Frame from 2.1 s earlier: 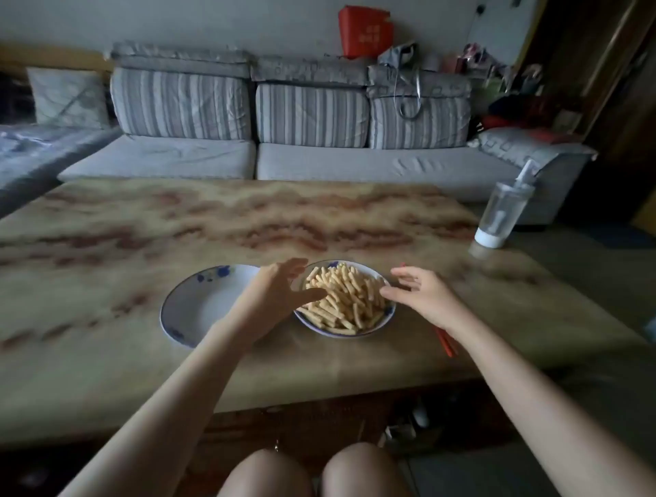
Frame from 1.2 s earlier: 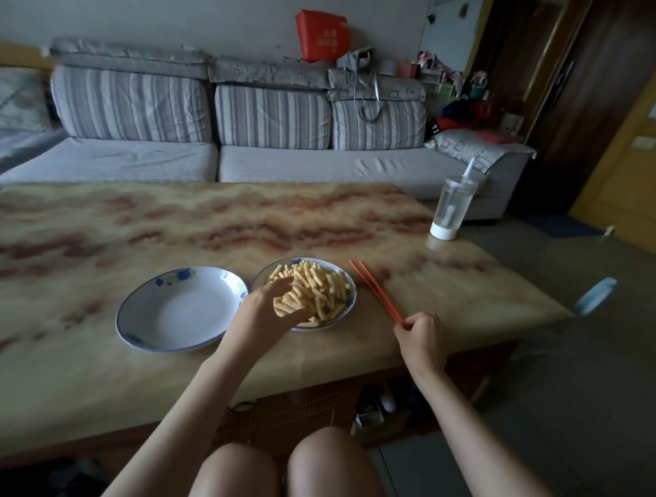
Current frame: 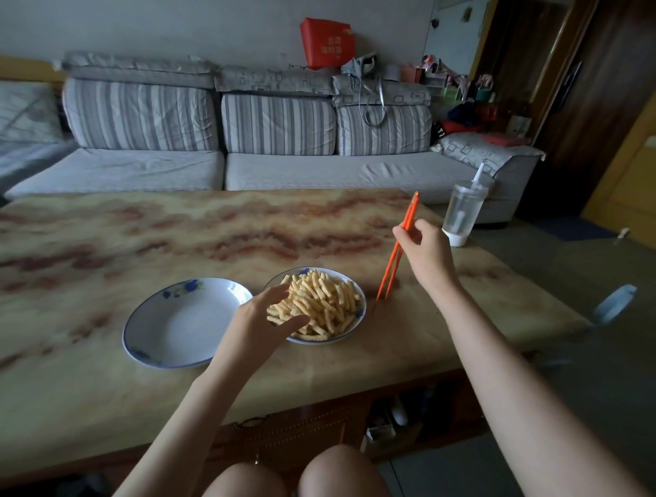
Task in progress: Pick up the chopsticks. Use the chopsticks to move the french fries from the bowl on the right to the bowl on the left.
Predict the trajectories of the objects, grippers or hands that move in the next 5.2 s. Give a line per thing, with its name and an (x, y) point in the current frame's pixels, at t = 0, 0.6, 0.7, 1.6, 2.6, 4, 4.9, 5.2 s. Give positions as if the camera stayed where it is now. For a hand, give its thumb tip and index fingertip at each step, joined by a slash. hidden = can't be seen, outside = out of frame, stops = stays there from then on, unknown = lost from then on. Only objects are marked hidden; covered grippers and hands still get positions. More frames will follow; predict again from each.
pair of orange chopsticks: (400, 246) (402, 249) (406, 249) (400, 222) (371, 258) (273, 289) (351, 265) (372, 265)
left hand: (306, 320)/(290, 285) (299, 323)/(284, 289) (297, 322)/(284, 290) (146, 310)/(138, 298) (129, 330)/(130, 316) (263, 312)/(267, 318) (139, 304)/(136, 285) (124, 328)/(125, 314)
right hand: (398, 226)/(399, 238) (389, 244)/(389, 258) (389, 246)/(389, 263) (394, 204)/(386, 227) (364, 240)/(350, 264) (282, 238)/(283, 270) (368, 235)/(356, 258) (390, 235)/(377, 260)

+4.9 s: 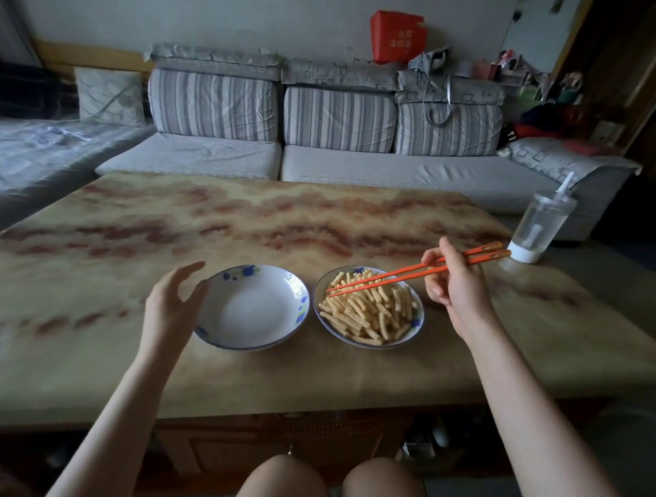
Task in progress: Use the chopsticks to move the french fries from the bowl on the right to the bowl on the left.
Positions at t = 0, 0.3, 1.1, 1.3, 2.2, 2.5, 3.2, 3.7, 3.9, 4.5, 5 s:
pair of orange chopsticks: (420, 271) (443, 273) (391, 271) (343, 278) (465, 287) (454, 290) (345, 284) (437, 282) (434, 289) (426, 268) (317, 276)
curved french fry: hidden hidden (299, 286) (266, 304) (265, 314) stops
french fry: hidden hidden hidden hidden hidden (358, 302) (276, 307) stops
french fry: hidden hidden hidden hidden hidden hidden hidden hidden (340, 301) (324, 274) (245, 307)
left hand: (205, 283)/(202, 264) (188, 304)/(189, 290) (188, 305)/(195, 291) stops
right hand: (440, 240)/(424, 264) (465, 243)/(448, 269) (418, 243)/(401, 264) (365, 248)/(347, 272) (488, 259)/(464, 286) (474, 263)/(453, 290) (365, 254)/(345, 282) (459, 253)/(437, 279) (456, 260)/(434, 286) (458, 246)/(438, 264) (337, 247)/(319, 275)

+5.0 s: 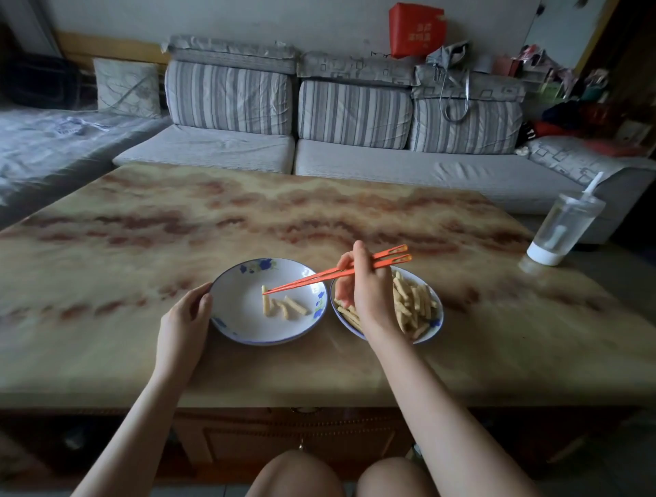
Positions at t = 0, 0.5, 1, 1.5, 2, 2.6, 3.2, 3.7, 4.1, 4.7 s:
pair of orange chopsticks: (338, 272) (459, 278) (445, 288) (384, 262) (363, 271) (457, 295) (436, 278) (373, 276) (450, 296) (443, 291)
french fry: hidden hidden (352, 301) (300, 281) (263, 309) stops
french fry: hidden hidden hidden hidden hidden hidden (333, 289) (281, 298) stops
right hand: (359, 243)/(340, 271) (482, 247)/(459, 273) (469, 261)/(449, 285) (409, 234)/(390, 257) (386, 243)/(366, 269) (477, 263)/(457, 294) (466, 251)/(446, 274) (396, 249)/(374, 275) (471, 264)/(450, 292) (470, 261)/(450, 287)

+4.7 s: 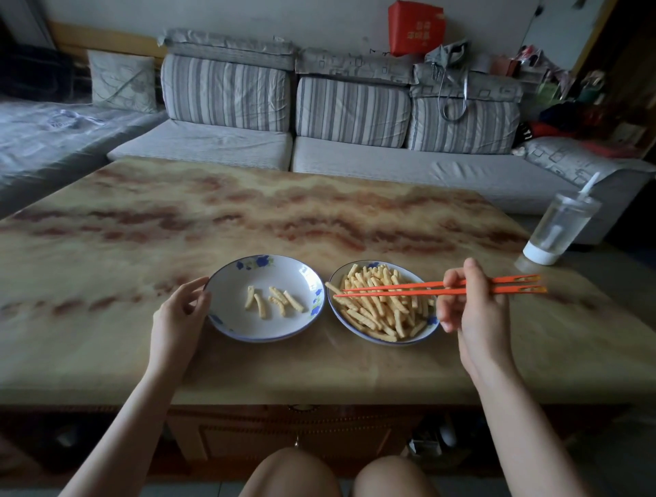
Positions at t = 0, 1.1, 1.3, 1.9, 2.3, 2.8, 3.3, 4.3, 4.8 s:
pair of orange chopsticks: (441, 289) (430, 287) (428, 288) (391, 261) (346, 270) (453, 286) (466, 301) (403, 272) (484, 290)
french fry: (338, 292) (292, 290) stops
french fry: hidden hidden (341, 302) (301, 273) (265, 287) stops
right hand: (468, 260)/(448, 285) (449, 257)/(426, 285) (444, 258)/(424, 288) (417, 233)/(395, 257) (367, 241)/(347, 269) (473, 257)/(450, 286) (484, 272)/(459, 302) (426, 245)/(404, 270) (507, 262)/(481, 287)

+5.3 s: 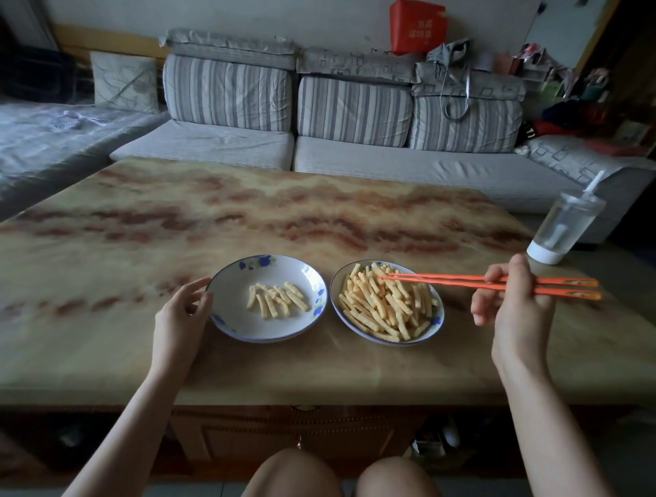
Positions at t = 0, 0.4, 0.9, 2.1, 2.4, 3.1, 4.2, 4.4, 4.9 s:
pair of orange chopsticks: (492, 283) (385, 279) (419, 280) (443, 290) (453, 292) (453, 297) (357, 288) (445, 280) (470, 305)
french fry: (383, 275) (294, 288) (250, 326) stops
right hand: (518, 257)/(491, 280) (410, 251)/(390, 276) (446, 254)/(422, 277) (456, 261)/(434, 291) (471, 263)/(447, 292) (474, 270)/(449, 300) (378, 260)/(355, 289) (466, 254)/(438, 279) (486, 277)/(460, 307)

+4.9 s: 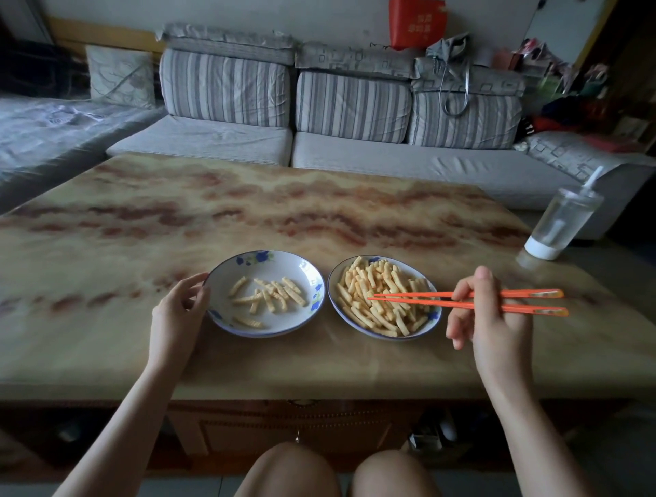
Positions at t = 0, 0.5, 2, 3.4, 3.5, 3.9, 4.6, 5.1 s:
pair of orange chopsticks: (467, 299) (442, 281) (466, 300) (459, 301) (454, 305) (462, 302) (368, 288) (435, 289)
french fry: hidden (339, 275) (240, 310) stops
french fry: hidden hidden (362, 308) (259, 307) stops
french fry: hidden hidden hidden hidden hidden (348, 297) (253, 307) (253, 307)
right hand: (483, 271)/(458, 301) (474, 256)/(446, 281) (485, 267)/(463, 301) (478, 269)/(456, 301) (471, 272)/(451, 305) (488, 273)/(465, 301) (388, 259)/(366, 288) (454, 261)/(430, 289)

